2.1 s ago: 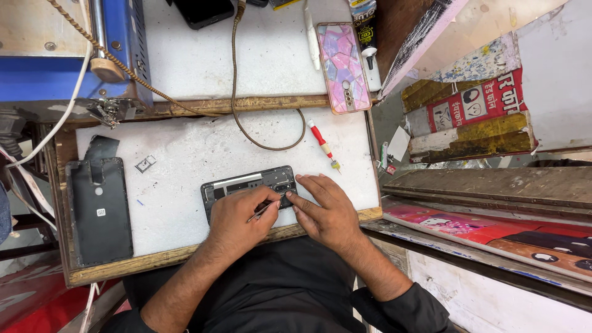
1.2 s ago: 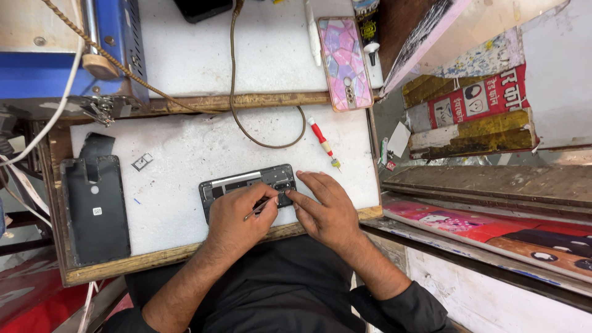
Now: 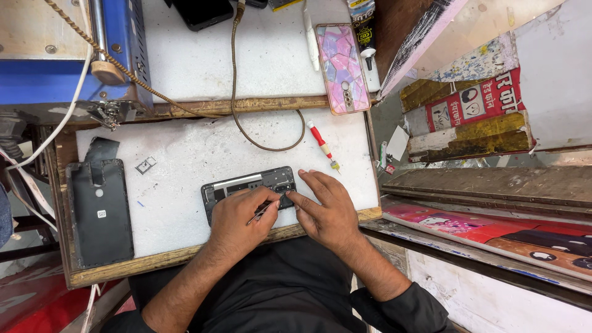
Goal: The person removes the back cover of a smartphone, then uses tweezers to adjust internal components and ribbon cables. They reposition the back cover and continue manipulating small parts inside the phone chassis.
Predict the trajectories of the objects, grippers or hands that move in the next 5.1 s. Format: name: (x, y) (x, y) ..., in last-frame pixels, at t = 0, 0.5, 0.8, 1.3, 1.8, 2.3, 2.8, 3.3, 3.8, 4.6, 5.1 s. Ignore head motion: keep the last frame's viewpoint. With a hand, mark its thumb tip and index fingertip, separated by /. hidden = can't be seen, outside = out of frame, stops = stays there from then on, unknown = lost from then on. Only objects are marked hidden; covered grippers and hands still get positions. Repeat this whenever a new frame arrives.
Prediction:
right hand: (301, 208)/(290, 193) (300, 208)/(290, 194) (299, 210)/(288, 194) (297, 213)/(288, 193) (292, 210)/(289, 192) (290, 206)/(288, 196) (290, 205)/(289, 195) (290, 206)/(289, 198) (297, 206)/(292, 189) (283, 211)/(286, 196) (284, 211)/(286, 198)

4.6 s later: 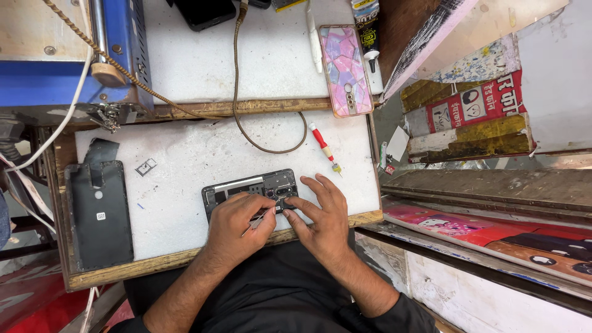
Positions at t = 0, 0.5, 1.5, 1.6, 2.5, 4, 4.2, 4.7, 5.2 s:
metal tweezers: (262, 216) (263, 215) (263, 216) (247, 224) (229, 228) (161, 160) stops
black phone back cover: (101, 215) (101, 215) (101, 215) (101, 215) (101, 215) (101, 215) (101, 215) (102, 212) (139, 202)
left hand: (272, 210)/(273, 204) (275, 211)/(276, 204) (273, 211)/(274, 204) (265, 211)/(266, 206) (244, 216)/(240, 211) (257, 245)/(238, 234) (179, 247)/(168, 253) (119, 235)/(93, 241) (147, 235)/(116, 203)
right hand: (286, 215)/(288, 200) (287, 215)/(288, 202) (289, 214)/(291, 203) (290, 214)/(293, 205) (285, 223)/(289, 188) (349, 266)/(334, 248) (331, 293)/(309, 285) (339, 252)/(342, 249) (354, 274)/(359, 272)

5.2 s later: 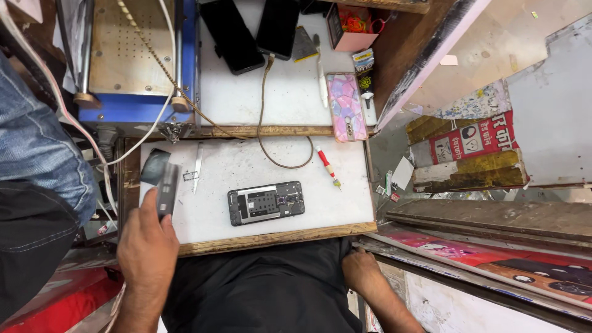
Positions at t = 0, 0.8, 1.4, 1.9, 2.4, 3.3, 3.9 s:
black phone back cover: (167, 193) (254, 210) (264, 206) (258, 207) (262, 200) (262, 191) (275, 191)
left hand: (173, 218)/(153, 190) (253, 223)/(252, 204) (264, 220)/(263, 201) (250, 215)/(261, 198) (239, 200)/(266, 191) (243, 193)/(265, 187) (266, 206)/(269, 188)
right hand: (348, 273)/(353, 271) (274, 207)/(277, 207) (286, 194)/(280, 197) (281, 191)/(273, 186) (285, 191)/(278, 182) (284, 180)/(277, 179) (291, 195)/(290, 193)

